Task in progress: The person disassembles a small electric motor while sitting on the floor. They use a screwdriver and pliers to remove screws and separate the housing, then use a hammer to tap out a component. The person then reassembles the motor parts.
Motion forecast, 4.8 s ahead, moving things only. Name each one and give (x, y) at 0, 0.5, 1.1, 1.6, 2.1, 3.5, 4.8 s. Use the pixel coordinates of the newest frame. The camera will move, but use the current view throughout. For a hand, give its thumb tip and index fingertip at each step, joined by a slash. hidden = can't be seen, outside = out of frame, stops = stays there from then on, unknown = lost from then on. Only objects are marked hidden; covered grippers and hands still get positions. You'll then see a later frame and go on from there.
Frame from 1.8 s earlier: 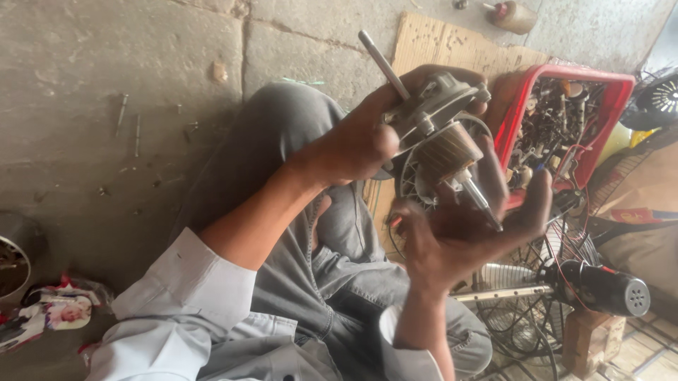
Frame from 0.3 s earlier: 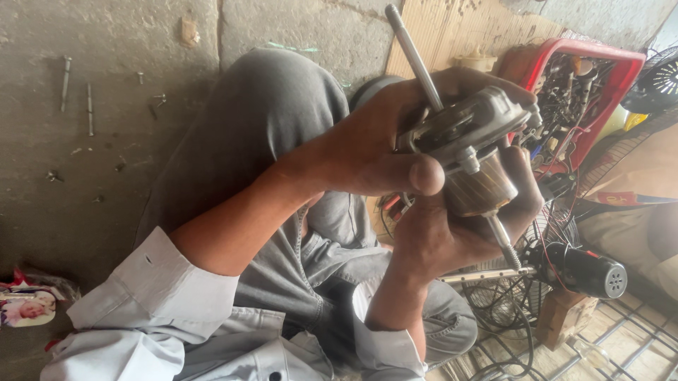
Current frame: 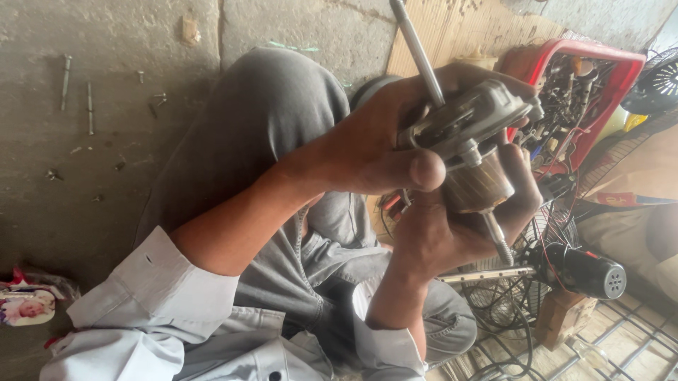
round metal motor end cover: (471, 123) (470, 86) (464, 80) (465, 78) (466, 76) (349, 36) (368, 62)
motor rotor with steel shaft: (475, 180) (476, 144) (481, 136) (483, 137) (482, 136) (475, 181) (431, 180)
left hand: (421, 187)/(495, 97) (422, 87)/(479, 84) (437, 89)/(489, 105) (433, 101)/(502, 84) (431, 101)/(495, 69) outside (319, 21)/(393, 21)
right hand: (428, 171)/(507, 155) (444, 168)/(526, 121) (448, 165)/(525, 118) (449, 168)/(526, 122) (447, 167)/(523, 120) (485, 193)/(480, 184) (443, 180)/(435, 175)

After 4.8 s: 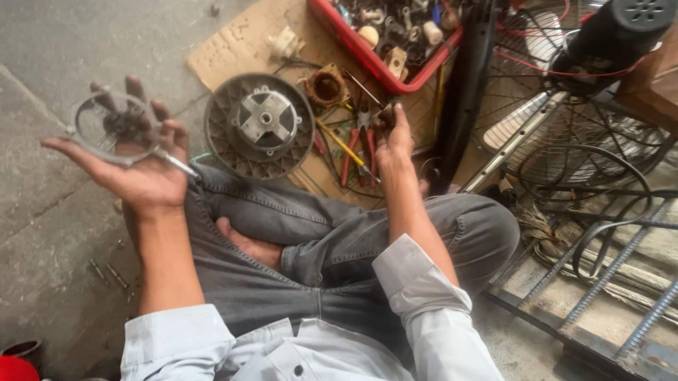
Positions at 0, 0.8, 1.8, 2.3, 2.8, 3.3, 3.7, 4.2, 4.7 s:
round metal motor end cover: (117, 127) (115, 124) (139, 116) (139, 112) (145, 107) (145, 110) (143, 110) (148, 110) (159, 114)
long green-handled screwdriver: (350, 153) (350, 153) (387, 111) (420, 75) (203, 67) (189, 102) (201, 101) (213, 75) (197, 100)
left hand: (37, 145)/(103, 99) (40, 146)/(104, 96) (71, 118)/(142, 80) (72, 109)/(130, 72) (81, 95)/(131, 67) (84, 96)/(133, 71) (80, 97)/(133, 72) (86, 96)/(138, 73) (103, 97)/(152, 80)
right hand: (398, 104)/(390, 107) (363, 112)/(370, 105) (333, 134)/(337, 122) (412, 74)/(431, 63) (240, 26)/(278, 3) (196, 71)/(228, 45) (208, 84)/(241, 60) (220, 56)/(258, 17) (292, 83)/(273, 59)

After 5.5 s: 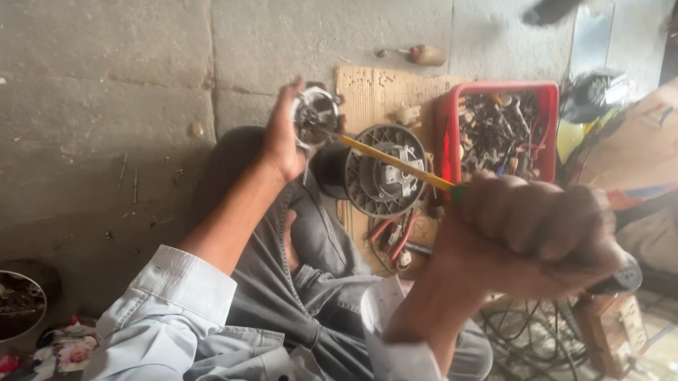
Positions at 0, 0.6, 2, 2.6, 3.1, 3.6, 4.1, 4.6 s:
long green-handled screwdriver: (450, 187) (464, 167) (464, 186) (454, 176) (458, 163) (456, 125) (458, 163) (465, 169)
right hand: (637, 212)/(557, 240) (541, 194)/(590, 207) (494, 210)/(628, 267) (485, 200)/(560, 231) (558, 224)/(527, 216) (644, 184)/(560, 169) (605, 234)/(586, 185) (497, 186)/(604, 215)

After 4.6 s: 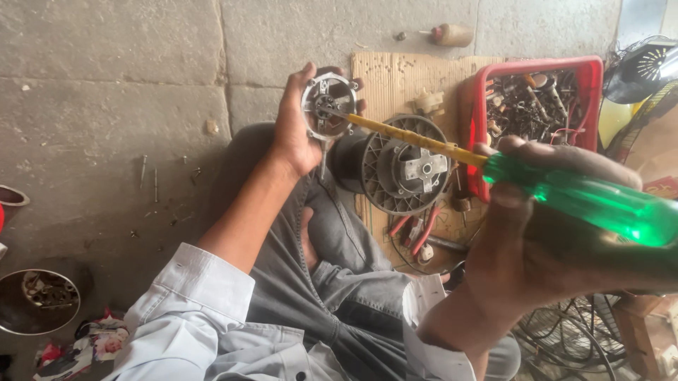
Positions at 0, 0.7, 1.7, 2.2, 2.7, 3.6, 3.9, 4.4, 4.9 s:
long green-handled screwdriver: (496, 167) (505, 163) (523, 142) (513, 148) (506, 148) (505, 160) (505, 163) (508, 164) (490, 197)
right hand: (534, 187)/(670, 223) (547, 182)/(667, 228) outside/(625, 188) (664, 227)/(633, 199) (638, 210)/(630, 197) (635, 197)/(661, 200) (620, 186)/(669, 200) (581, 175)/(658, 198) (532, 210)/(588, 213)

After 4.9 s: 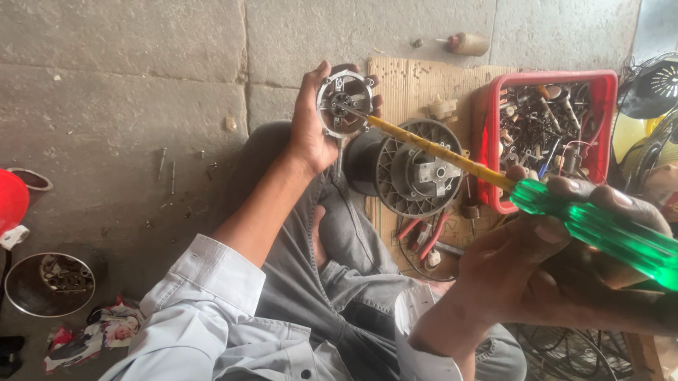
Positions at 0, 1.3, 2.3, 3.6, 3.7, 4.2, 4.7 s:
round metal motor end cover: (344, 103) (309, 96) (302, 92) (343, 104) (345, 104) stops
long green-handled screwdriver: (513, 187) hidden (464, 222) stops
small yellow screwdriver: hidden hidden hidden (470, 183) (407, 155) (385, 139) (383, 128)
left hand: (320, 65)/(356, 72) (285, 65)/(310, 60) (277, 62)/(302, 64) (314, 63)/(353, 70) (313, 62)/(354, 70) (315, 64)/(356, 69) (320, 66)/(358, 71)
right hand: (548, 210)/(605, 215) (440, 203)/(456, 190) (434, 187)/(442, 176) (473, 186)/(510, 187) (412, 159)/(440, 154) (386, 142)/(400, 139) (381, 132)/(392, 128)

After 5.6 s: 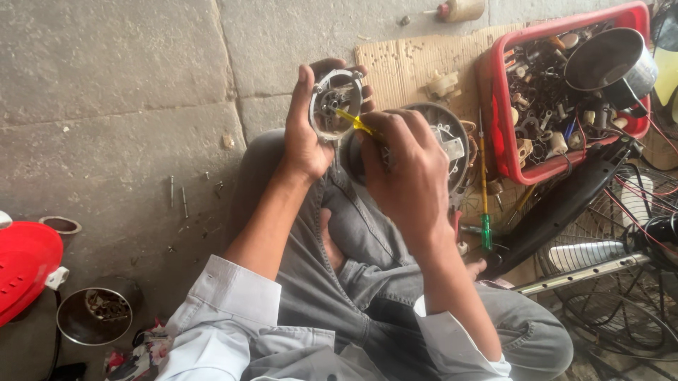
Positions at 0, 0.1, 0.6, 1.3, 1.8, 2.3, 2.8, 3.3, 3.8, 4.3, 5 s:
round metal motor end cover: (336, 104) (335, 102) (335, 103) (336, 102) (335, 100) (333, 101) (334, 100) (331, 98) (326, 96) stops
small yellow screwdriver: (358, 124) (358, 124) (359, 126) (357, 116) (348, 110) (355, 113) (349, 112) (350, 112) (320, 111) (324, 113) (331, 107)
right hand: (365, 133)/(366, 116) (362, 132)/(365, 117) (359, 131)/(366, 120) (346, 117)/(347, 105) (348, 114)/(354, 107) (348, 121)/(352, 100) (345, 122)/(346, 108) (362, 120)/(353, 99) (331, 110)/(329, 93) (328, 107)/(319, 90) (328, 113)/(324, 87)

